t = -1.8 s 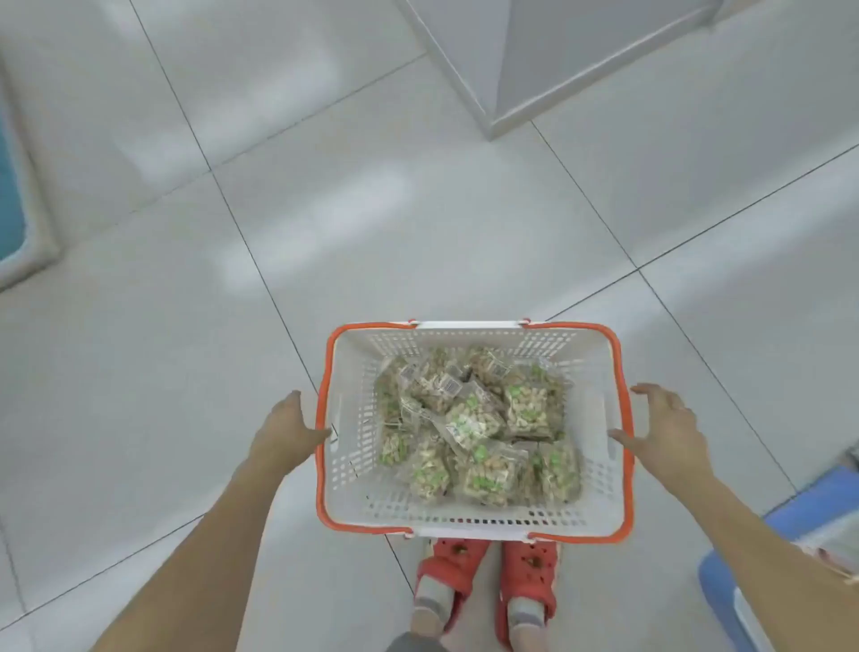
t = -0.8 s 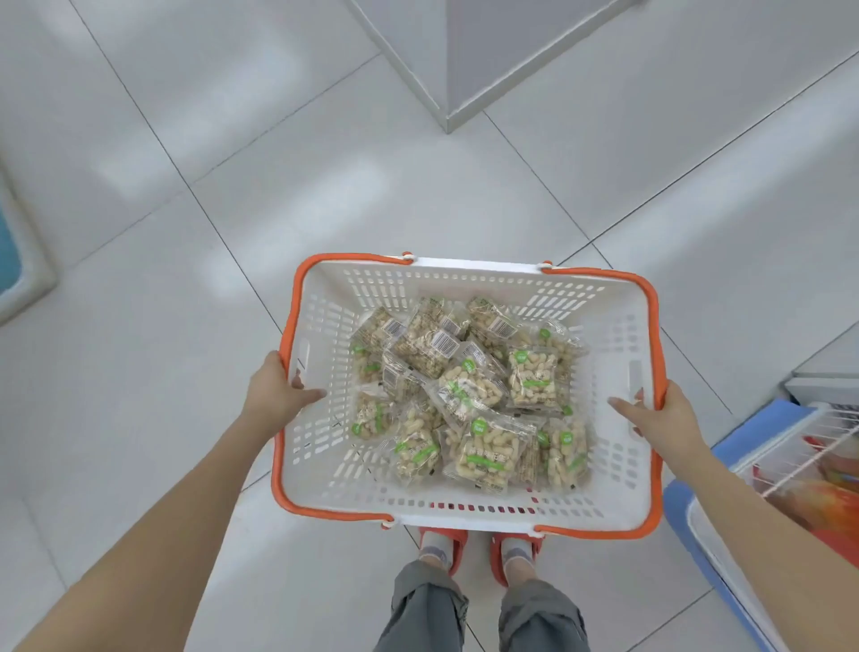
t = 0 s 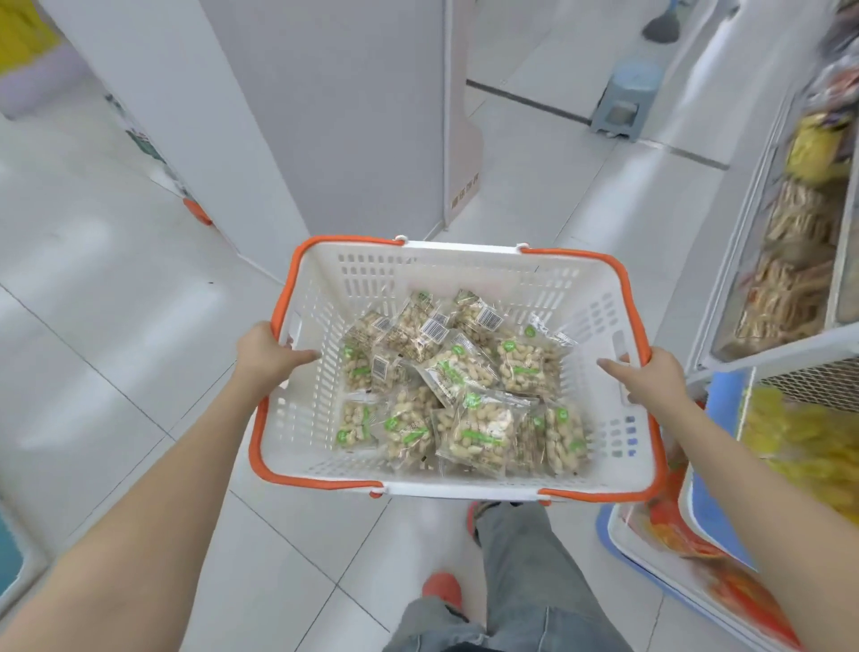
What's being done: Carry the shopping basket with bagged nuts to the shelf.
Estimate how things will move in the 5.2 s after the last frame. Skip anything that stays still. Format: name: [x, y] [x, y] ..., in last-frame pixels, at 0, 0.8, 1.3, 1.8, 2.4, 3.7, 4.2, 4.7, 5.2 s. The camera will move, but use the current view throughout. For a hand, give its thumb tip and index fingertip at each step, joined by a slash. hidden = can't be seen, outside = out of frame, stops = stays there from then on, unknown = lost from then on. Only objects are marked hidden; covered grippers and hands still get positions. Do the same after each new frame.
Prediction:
white shopping basket with orange handles: [458, 372] [578, 142] [624, 53] outside outside outside outside outside [784, 10]
left hand: [320, 350]/[288, 346] [478, 129]/[457, 119] [546, 46]/[532, 35] [613, 2]/outside outside outside outside outside [779, 6]/[783, 8]
right hand: [599, 358]/[622, 367] [682, 176]/[697, 186] [711, 108]/[719, 125] [762, 53]/[771, 58] [797, 4]/[807, 3] outside outside/[819, 6] [801, 12]/[795, 18] [764, 54]/[760, 57]

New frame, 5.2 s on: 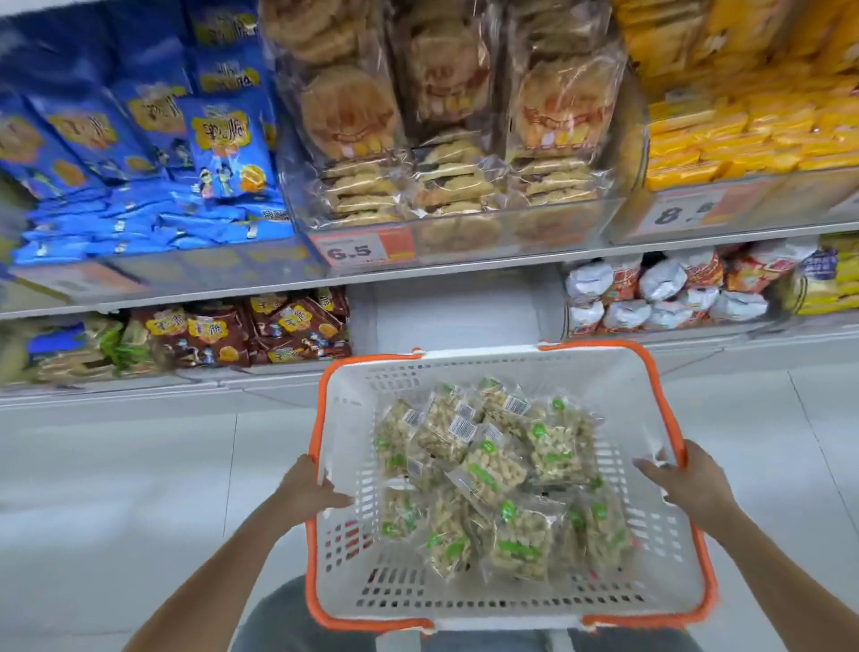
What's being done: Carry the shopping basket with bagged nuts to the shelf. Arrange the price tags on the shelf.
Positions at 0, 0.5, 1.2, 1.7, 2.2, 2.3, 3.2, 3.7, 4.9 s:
white shopping basket with orange handles: [503, 487] [494, 500] [477, 490] [474, 465] [476, 456] [476, 437] stops
left hand: [352, 502]/[331, 485] [360, 515]/[337, 501] [373, 503]/[355, 493] [375, 474]/[356, 458] [381, 474]/[352, 424] [380, 469]/[349, 426] [397, 397]/[390, 386] [394, 358]/[403, 346] [381, 346]/[391, 337]
right hand: [636, 460]/[659, 465] [599, 479]/[618, 496] [560, 453]/[574, 462] [549, 440]/[563, 442] [556, 449]/[553, 419] [554, 444]/[554, 416] [450, 405]/[450, 389] [417, 338]/[409, 337] [434, 323]/[409, 293]

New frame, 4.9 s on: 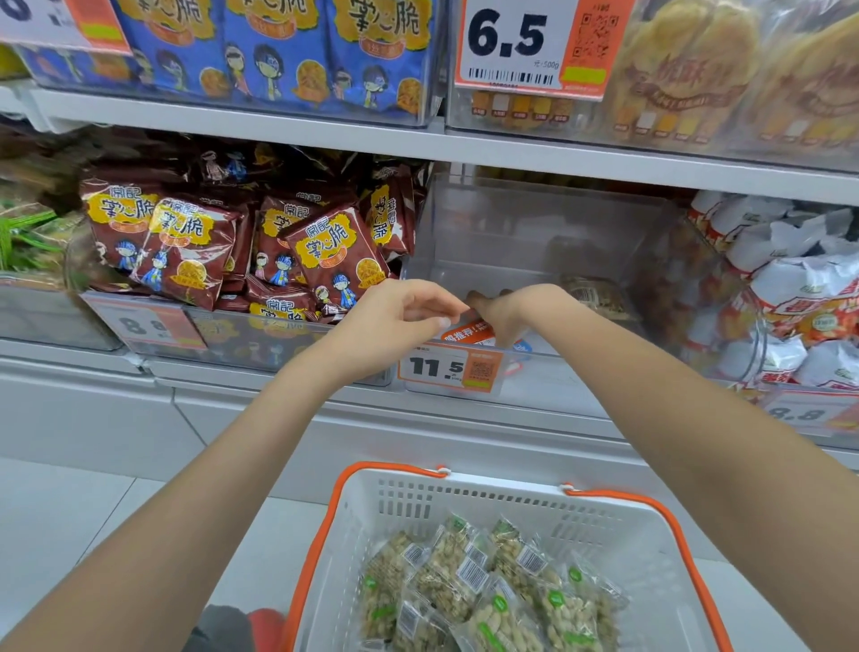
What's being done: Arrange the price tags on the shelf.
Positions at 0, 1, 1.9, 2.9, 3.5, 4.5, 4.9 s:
white and orange 11.5 price tag: hidden [496, 371] [515, 376] [534, 382] [530, 331] [475, 279] [485, 279]
orange and blue recommendation card: [476, 333] [476, 333] [534, 379] [534, 380] [537, 362] [515, 298] [532, 301]
left hand: [448, 318]/[469, 305] [450, 327]/[472, 319] [485, 363]/[492, 332] [496, 376]/[509, 344] [511, 351]/[514, 327] [482, 296]/[473, 273] [452, 282]/[450, 272]
right hand: [500, 358]/[469, 316] [498, 375]/[503, 328] [497, 387]/[512, 328] [542, 360]/[544, 360] [528, 328]/[525, 329] [493, 301]/[497, 272] [508, 294]/[521, 280]

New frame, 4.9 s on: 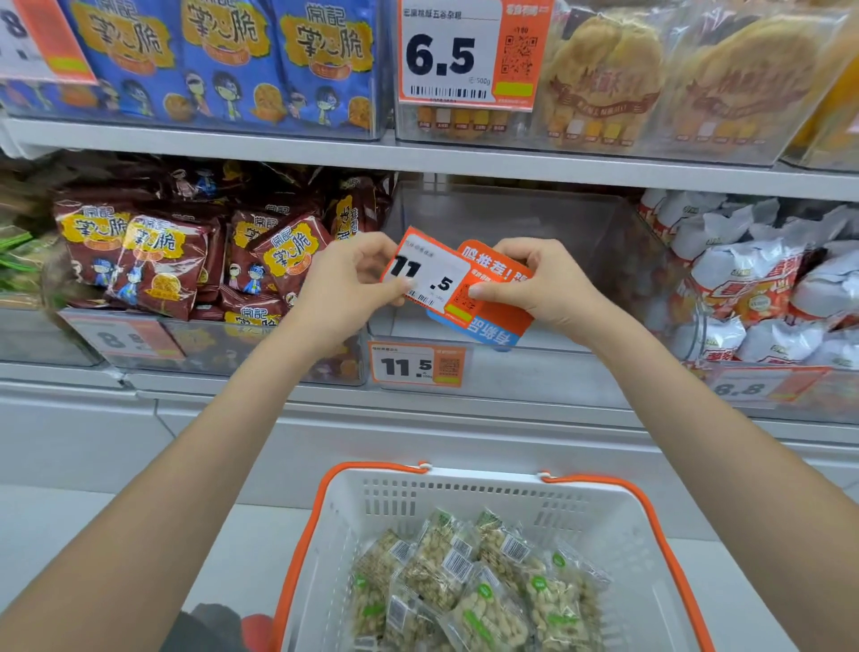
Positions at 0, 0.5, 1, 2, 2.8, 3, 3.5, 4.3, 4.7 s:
white and orange 11.5 price tag: [436, 277] [420, 314] [428, 320] [420, 362] [378, 295] [376, 293] [416, 311] [465, 278] [448, 292]
orange and blue recommendation card: [486, 296] [465, 291] [447, 284] [436, 314] [458, 287] [472, 281] [422, 299] [480, 265] [468, 281]
left hand: [412, 282]/[410, 272] [383, 317]/[387, 312] [396, 327]/[396, 317] [385, 351]/[383, 313] [362, 311]/[359, 278] [354, 301]/[357, 276] [393, 305]/[388, 291] [375, 373]/[410, 347] [368, 362]/[386, 333]
right hand: [466, 291]/[477, 277] [452, 272]/[455, 274] [440, 261]/[441, 264] [428, 288]/[430, 290] [441, 259]/[444, 263] [460, 249]/[468, 256] [395, 269]/[398, 286] [483, 290]/[482, 272] [469, 301]/[466, 285]

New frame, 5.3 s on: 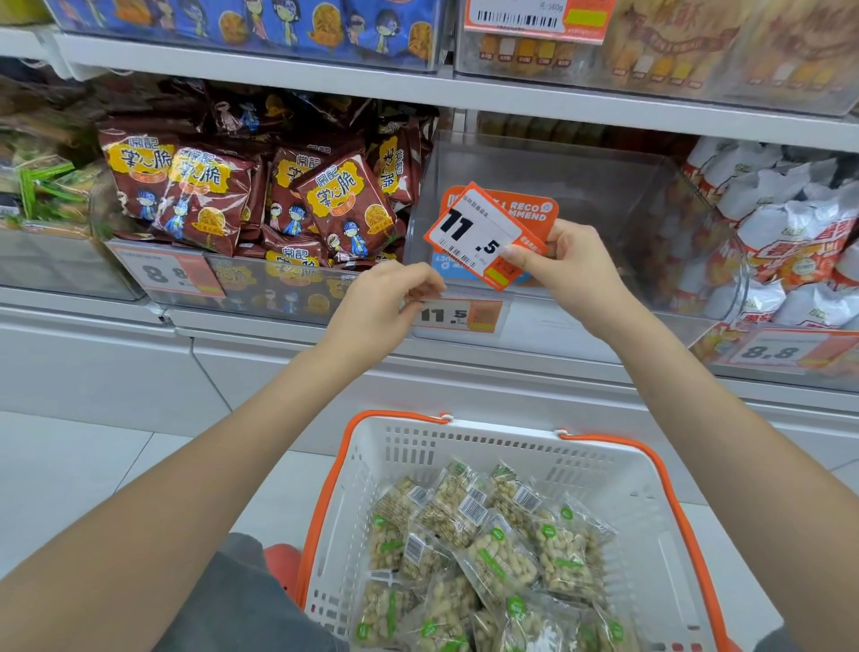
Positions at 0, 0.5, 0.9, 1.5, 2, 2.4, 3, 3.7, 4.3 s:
white and orange 11.5 price tag: [483, 237] [473, 277] [461, 285] [461, 293] [459, 310] stops
orange and blue recommendation card: [502, 235] [476, 266] [472, 284] [466, 285] stops
left hand: [413, 303]/[438, 286] [416, 298]/[413, 278] [428, 276]/[414, 286] [415, 282]/[410, 293] [418, 279]/[399, 296] [416, 274]/[405, 290] [421, 274]/[409, 282] [425, 273]/[409, 284] [464, 373]/[454, 375]
right hand: [502, 247]/[501, 232] [493, 284]/[488, 267] [473, 300]/[479, 291] [509, 262]/[499, 266] [498, 273]/[490, 280] [501, 275]/[480, 269] [481, 290]/[471, 276] [491, 299]/[476, 287] [524, 398]/[523, 382]

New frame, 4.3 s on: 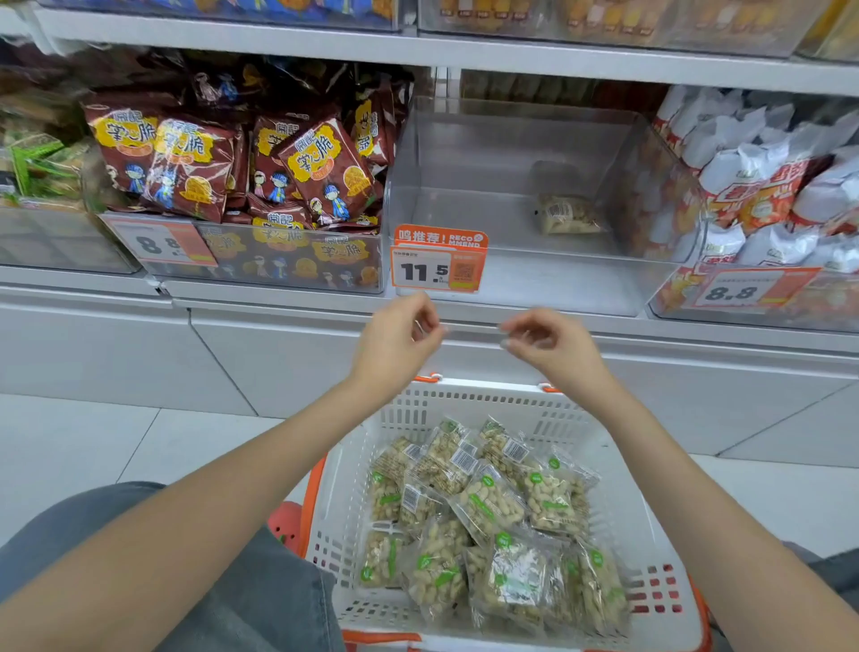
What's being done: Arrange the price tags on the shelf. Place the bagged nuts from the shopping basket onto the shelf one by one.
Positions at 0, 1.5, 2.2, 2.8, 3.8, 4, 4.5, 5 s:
clear bag of nuts with green label: [489, 504] [590, 376] [551, 377] [527, 348] [533, 326] [537, 307] [495, 165] [449, 175]
clear bag of nuts with green label: [515, 578] [541, 356] [509, 325] [521, 314] [527, 296] [529, 271] [494, 137] [449, 154]
left hand: [445, 325]/[435, 325] [483, 359]/[527, 341] [476, 309]/[486, 318] [541, 350]/[512, 306] [540, 397]/[501, 313] [555, 377]/[513, 288] [450, 288]/[441, 233] [444, 283]/[438, 241]
right hand: [501, 345]/[500, 331] [597, 377]/[557, 369] [544, 389]/[536, 356] [518, 364]/[516, 299] [513, 372]/[522, 312] [514, 328]/[513, 302] [477, 155]/[498, 160] [435, 181]/[480, 159]

